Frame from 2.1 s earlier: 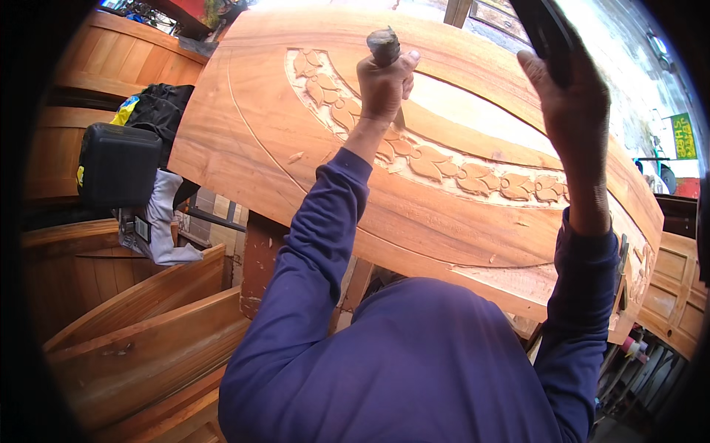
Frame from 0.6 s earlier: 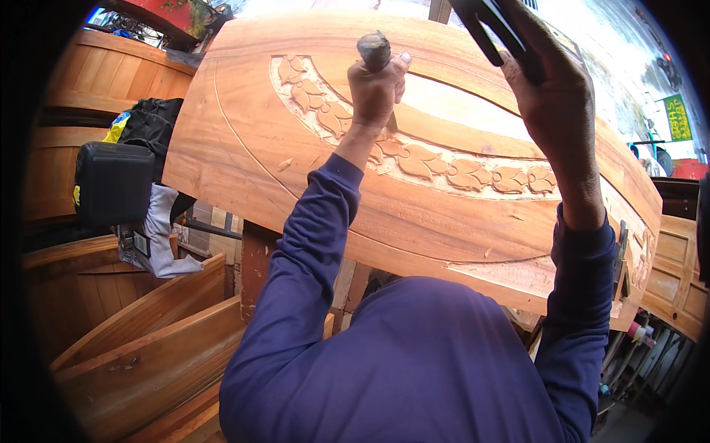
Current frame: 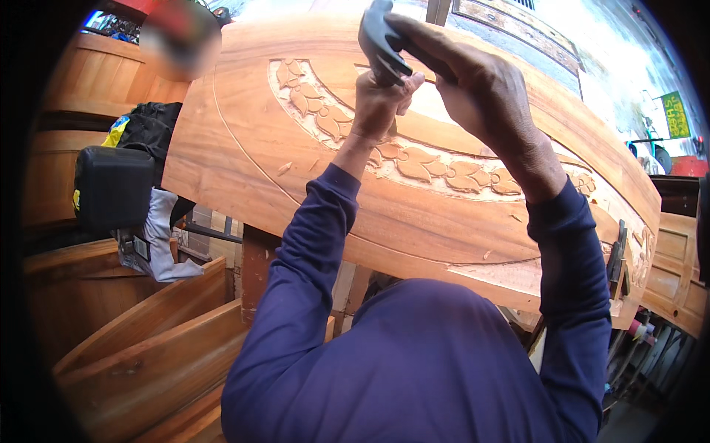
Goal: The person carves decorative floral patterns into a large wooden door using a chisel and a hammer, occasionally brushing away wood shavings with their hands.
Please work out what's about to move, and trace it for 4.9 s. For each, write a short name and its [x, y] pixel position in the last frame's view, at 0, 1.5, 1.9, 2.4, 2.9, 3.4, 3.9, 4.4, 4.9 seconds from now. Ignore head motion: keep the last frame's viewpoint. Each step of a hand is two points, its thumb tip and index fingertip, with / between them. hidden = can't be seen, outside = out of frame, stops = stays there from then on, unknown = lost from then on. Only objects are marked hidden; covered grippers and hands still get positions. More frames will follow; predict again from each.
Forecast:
wood chisel with worn handle: [384, 84] [364, 74] [384, 71] [396, 77] [354, 75] [400, 74] [413, 86] [408, 85] [397, 88]
claw hammer: [390, 44] [415, 57] [479, 50] [583, 50] [464, 64] [540, 61] [437, 51] [518, 242] [521, 255]
left hand: [419, 79]/[406, 88] [386, 67]/[385, 87] [416, 69]/[405, 87] [425, 76]/[417, 96] [381, 62]/[373, 83] [432, 74]/[418, 94] [443, 92]/[443, 91] [440, 89]/[425, 97] [427, 85]/[411, 96]
right hand: [442, 60]/[397, 30] [460, 74]/[423, 43] [499, 87]/[491, 32] [506, 46]/outside [485, 96]/[471, 54] [542, 62]/outside [475, 87]/[448, 51] [516, 258]/[532, 233] [522, 288]/[549, 272]

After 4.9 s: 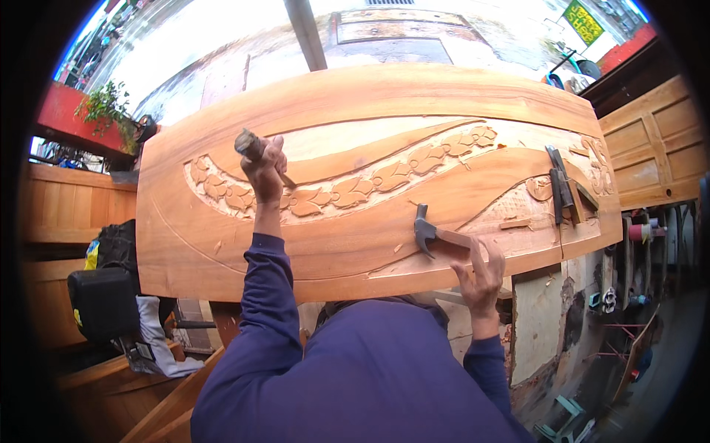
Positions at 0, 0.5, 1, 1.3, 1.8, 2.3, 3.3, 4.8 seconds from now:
wood chisel with worn handle: [257, 154] [264, 159] [288, 152] [287, 150] [299, 150] [301, 145] [275, 144] [253, 152]
claw hammer: [438, 236] [442, 238] [442, 238] [442, 238] [442, 238] [442, 238] [442, 238] [476, 196]
left hand: [278, 139]/[271, 154] [288, 144]/[280, 156] [306, 142]/[300, 148] [301, 141]/[296, 146] [309, 150]/[300, 148] [309, 147]/[301, 144] [294, 139]/[291, 136] [272, 134]/[267, 155]
right hand: [454, 264]/[474, 237] [435, 387]/[445, 373] [474, 341]/[495, 326] [460, 316]/[479, 297] [436, 304]/[450, 282] [429, 299]/[440, 275] [463, 285]/[487, 257] [460, 218]/[477, 179]

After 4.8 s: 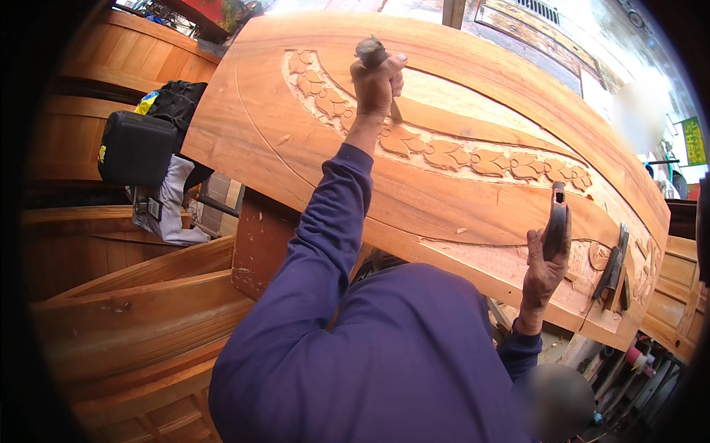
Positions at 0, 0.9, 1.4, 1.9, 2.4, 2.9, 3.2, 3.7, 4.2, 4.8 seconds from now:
wood chisel with worn handle: [376, 64] [370, 61] [391, 72] [385, 61] [384, 61] [396, 70] [347, 74] [373, 64] [390, 64] [410, 107]
claw hammer: [556, 225] [631, 38] [384, 41] [508, 64] [557, 56] [406, 47] [445, 56] [515, 82] [589, 50] [408, 58]
left hand: [404, 58]/[389, 75] [398, 54]/[386, 72] [415, 66]/[414, 74] [413, 59]/[402, 74] [412, 59]/[403, 72] [428, 70]/[421, 79] [370, 61]/[362, 77] [401, 56]/[390, 72] [420, 61]/[406, 77] [430, 73]/[428, 80]
right hand: [532, 235]/[564, 211] [570, 33]/[596, 1] [424, 54]/[382, 29] [514, 97]/[512, 41] [533, 78]/[556, 35] [447, 54]/[408, 34] [468, 78]/[442, 39] [526, 119]/[519, 61] [558, 65]/[581, 28] [457, 73]/[413, 46]

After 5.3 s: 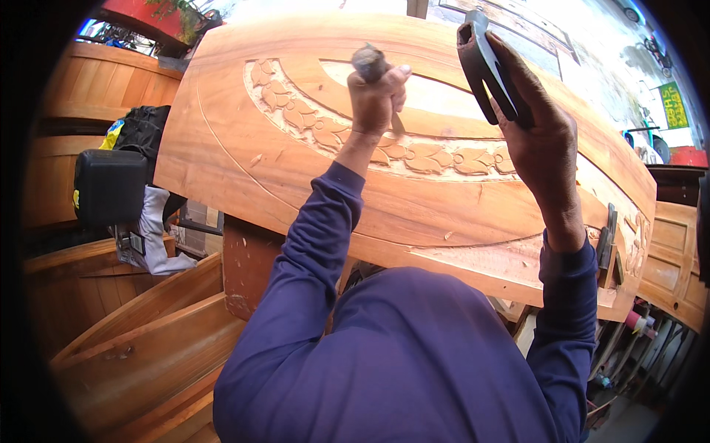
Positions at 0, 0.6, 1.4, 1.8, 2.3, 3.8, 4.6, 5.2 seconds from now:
wood chisel with worn handle: [374, 73] [389, 83] [345, 79] [372, 74] [380, 73] [402, 79] [360, 91] [410, 88]
claw hammer: [487, 69] [507, 85] [528, 103] [549, 97] [653, 89] [640, 98] [540, 121] [676, 139]
left hand: [406, 69]/[391, 87] [415, 80]/[403, 94] [372, 64]/[359, 86] [404, 69]/[387, 89] [414, 70]/[402, 88] [432, 78]/[420, 96] [382, 76]/[372, 100] [442, 88]/[430, 101]
right hand: [497, 102]/[494, 44] [526, 51]/[508, 22] [517, 130]/[535, 81] [535, 123]/[556, 75] [611, 81]/[621, 52] [594, 95]/[617, 55] [531, 147]/[550, 103] [624, 123]/[631, 97]

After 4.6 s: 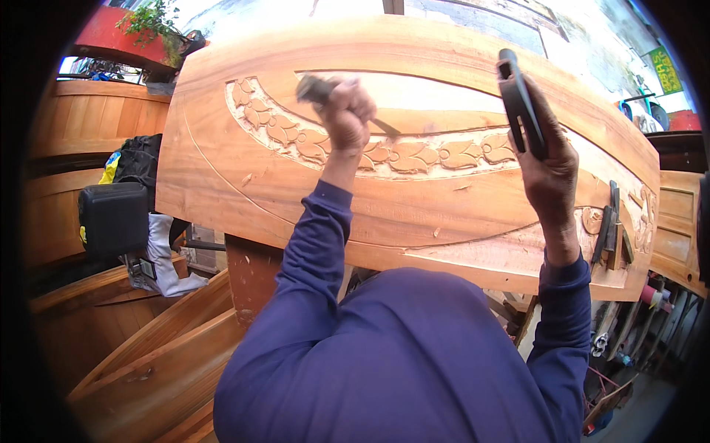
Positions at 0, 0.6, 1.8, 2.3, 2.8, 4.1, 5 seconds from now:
wood chisel with worn handle: [332, 100] [381, 90] [399, 81] [403, 115] [374, 107] [382, 95] [328, 106]
claw hammer: [520, 105] [672, 107] [518, 215] [516, 221] [511, 227] [543, 203] [536, 225]
left hand: [352, 81]/[345, 107] [414, 84]/[403, 100] [427, 76]/[415, 99] [432, 102]/[424, 111] [398, 97]/[385, 101] [414, 87]/[395, 102] [350, 82]/[344, 106]
right hand: [514, 134]/[527, 84] [613, 95]/[616, 64] [518, 233]/[532, 210] [519, 236]/[533, 220] [512, 239]/[526, 229] [527, 220]/[533, 195] [517, 238]/[529, 212]

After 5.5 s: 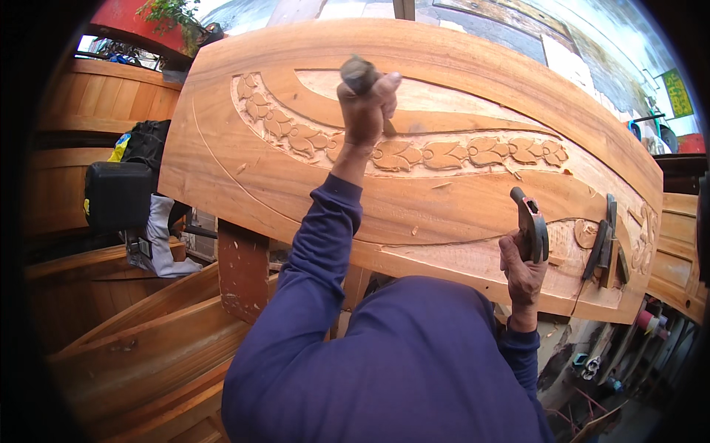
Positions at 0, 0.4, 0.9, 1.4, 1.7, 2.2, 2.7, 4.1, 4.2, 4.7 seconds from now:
wood chisel with worn handle: [362, 84] [361, 85] [374, 89] [370, 99] [371, 83] [401, 82] [370, 98] [362, 101] [370, 90] [415, 79]
claw hammer: [531, 227] [538, 224] hidden [426, 71] [520, 96] hidden [454, 81] [517, 103] [548, 122] [673, 105]
left hand: [392, 75]/[379, 95] [393, 75]/[380, 96] [406, 83]/[395, 97] [390, 84]/[387, 108] [404, 75]/[393, 90] [431, 77]/[421, 94] [397, 88]/[386, 107] [388, 93]/[383, 111] [398, 82]/[389, 102] [447, 80]/[434, 94]
right hand: [504, 242]/[509, 231] [507, 242]/[517, 224] [536, 61]/[532, 26] [463, 84]/[425, 47] [513, 117]/[518, 66] [637, 51]/[635, 47] [488, 103]/[454, 61] [515, 124]/[519, 75] [533, 144]/[554, 97] [633, 118]/[662, 88]

